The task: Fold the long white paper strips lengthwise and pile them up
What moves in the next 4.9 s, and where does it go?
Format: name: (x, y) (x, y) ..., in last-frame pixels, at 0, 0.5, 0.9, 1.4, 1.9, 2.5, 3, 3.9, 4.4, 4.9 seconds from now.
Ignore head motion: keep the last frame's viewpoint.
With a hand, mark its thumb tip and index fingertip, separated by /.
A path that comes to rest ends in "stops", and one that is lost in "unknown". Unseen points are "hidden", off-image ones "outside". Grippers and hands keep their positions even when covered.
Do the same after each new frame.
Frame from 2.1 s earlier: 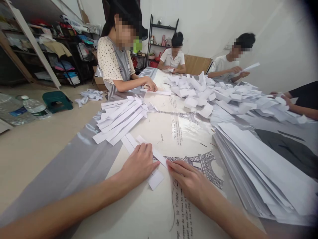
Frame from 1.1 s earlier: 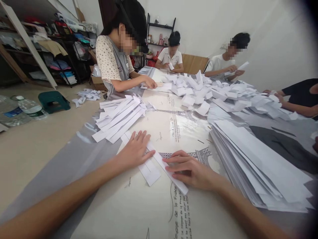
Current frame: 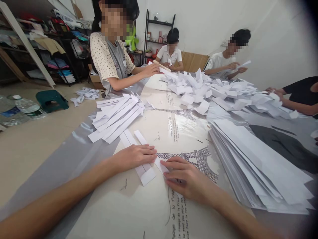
white paper strip with folded edges: (157, 161) (157, 162) (158, 162) (158, 163) (159, 164) (155, 159) (154, 151) (158, 158) (158, 153) (154, 160)
left hand: (151, 160)/(157, 160) (152, 167)/(158, 163) (153, 165)/(158, 162) (152, 163)/(156, 164) unknown
right hand: (168, 180)/(164, 182) (169, 180)/(163, 185) (175, 185)/(161, 179) (186, 213)/(169, 195) (172, 179)/(174, 181) (166, 165)/(166, 167) (171, 162)/(173, 168) (173, 166)/(165, 163) (174, 166)/(166, 160) (163, 179)/(154, 168)

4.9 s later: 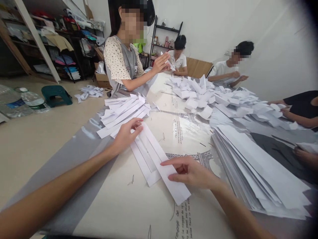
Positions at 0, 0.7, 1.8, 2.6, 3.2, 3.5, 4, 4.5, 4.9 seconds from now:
white paper strip with folded edges: (160, 159) (162, 159) (158, 151) (158, 151) (159, 152) (159, 151) (158, 152) (158, 151) (159, 150)
folded white paper strip with end tab: (143, 158) (148, 157) (147, 148) stops
left hand: (144, 127)/(144, 122) (155, 149)/(154, 136) (155, 142)/(157, 132) stops
right hand: (169, 176)/(161, 166) (163, 178)/(158, 166) (163, 183)/(157, 179) (163, 184)/(157, 183) (163, 183)/(156, 183) (165, 184)/(157, 183) (160, 185)/(153, 183) (158, 177)/(155, 180) (158, 170)/(157, 172)

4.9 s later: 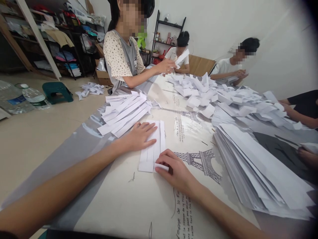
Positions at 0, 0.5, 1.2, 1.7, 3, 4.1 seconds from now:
white paper strip with folded edges: (160, 147) (160, 144) (160, 143) (161, 144) (158, 143) (157, 141)
folded white paper strip with end tab: (148, 147) (148, 147) (148, 147) (148, 147) (142, 143) (139, 145)
left hand: (156, 140)/(158, 129) (154, 147)/(158, 143) (149, 175)/(152, 176) (149, 178)/(155, 174) (153, 179)/(163, 167) (161, 168)/(165, 157)
right hand: (159, 168)/(158, 170) (156, 169)/(158, 165) (155, 169)/(160, 163) (165, 171)/(162, 158) (165, 166)/(166, 168) (167, 166)/(171, 173)

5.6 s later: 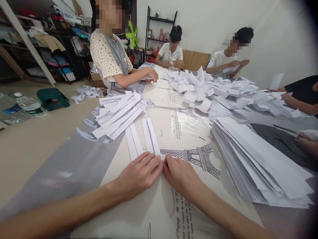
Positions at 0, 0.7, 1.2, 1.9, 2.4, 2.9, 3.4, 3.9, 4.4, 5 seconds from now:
left hand: (154, 166)/(161, 163) (159, 188)/(157, 173) (155, 184)/(157, 171) (147, 164)/(146, 144) (149, 164)/(149, 144) (149, 163)/(153, 148) (157, 157)/(152, 152) (152, 162)/(155, 151) (152, 177)/(155, 150) (153, 179)/(156, 151)
right hand: (166, 163)/(168, 170) (172, 163)/(170, 171) (164, 177)/(157, 173) (162, 177)/(153, 173) (158, 185)/(149, 178) (158, 185)/(149, 178) (161, 184)/(153, 179) (161, 182)/(154, 179) (163, 181)/(157, 183) (165, 178)/(164, 183)

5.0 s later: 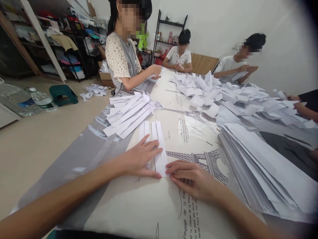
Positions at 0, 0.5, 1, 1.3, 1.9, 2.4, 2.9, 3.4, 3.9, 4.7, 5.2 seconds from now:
white paper strip with folded edges: (160, 146) (166, 148) (185, 149) (130, 106) (131, 108) hidden hidden hidden hidden hidden hidden
folded white paper strip with end tab: (145, 145) (145, 145) (145, 145) (145, 145) (145, 145) (145, 145) (146, 145) (151, 153) stops
wide white paper sheet: hidden hidden hidden hidden hidden (265, 150) (259, 143) (251, 134) (163, 155) (164, 157) (165, 146)
pile of folded white paper strips: (130, 114) (130, 114) (130, 114) (130, 114) (132, 106) (134, 106) (126, 110) stops
left hand: (162, 180)/(164, 152) (159, 158)/(171, 152) (153, 140)/(163, 139) (117, 112)/(121, 109) (121, 120)/(124, 114) (128, 120)/(129, 109) (149, 143)/(150, 136) (155, 148)/(158, 139) (159, 143)/(156, 155) (141, 124)/(151, 130) (143, 130)/(139, 136)
right hand: (174, 179)/(172, 184) (186, 181)/(171, 172) (228, 158)/(236, 144) (237, 138)/(236, 132) (245, 150)/(246, 146) (250, 149)/(253, 146) unknown

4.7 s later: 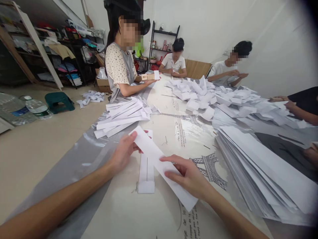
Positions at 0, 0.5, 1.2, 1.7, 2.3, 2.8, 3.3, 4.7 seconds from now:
wide white paper sheet: (161, 164) (162, 152) (142, 177) (140, 175) (141, 172) (144, 173) (142, 173) (128, 203)
left hand: (137, 131)/(148, 137) (140, 137)/(136, 143) (149, 169)/(142, 175) (148, 165)/(139, 172) (157, 162)/(144, 168) (159, 158)/(144, 165) (158, 157)/(145, 165) (165, 176)/(146, 176)
right hand: (166, 172)/(160, 162) (183, 155)/(181, 161) (174, 166)/(172, 168) (179, 153)/(178, 161) (178, 148)/(175, 154) (177, 147)/(176, 157) (176, 145)/(175, 156) (168, 173)/(167, 180)

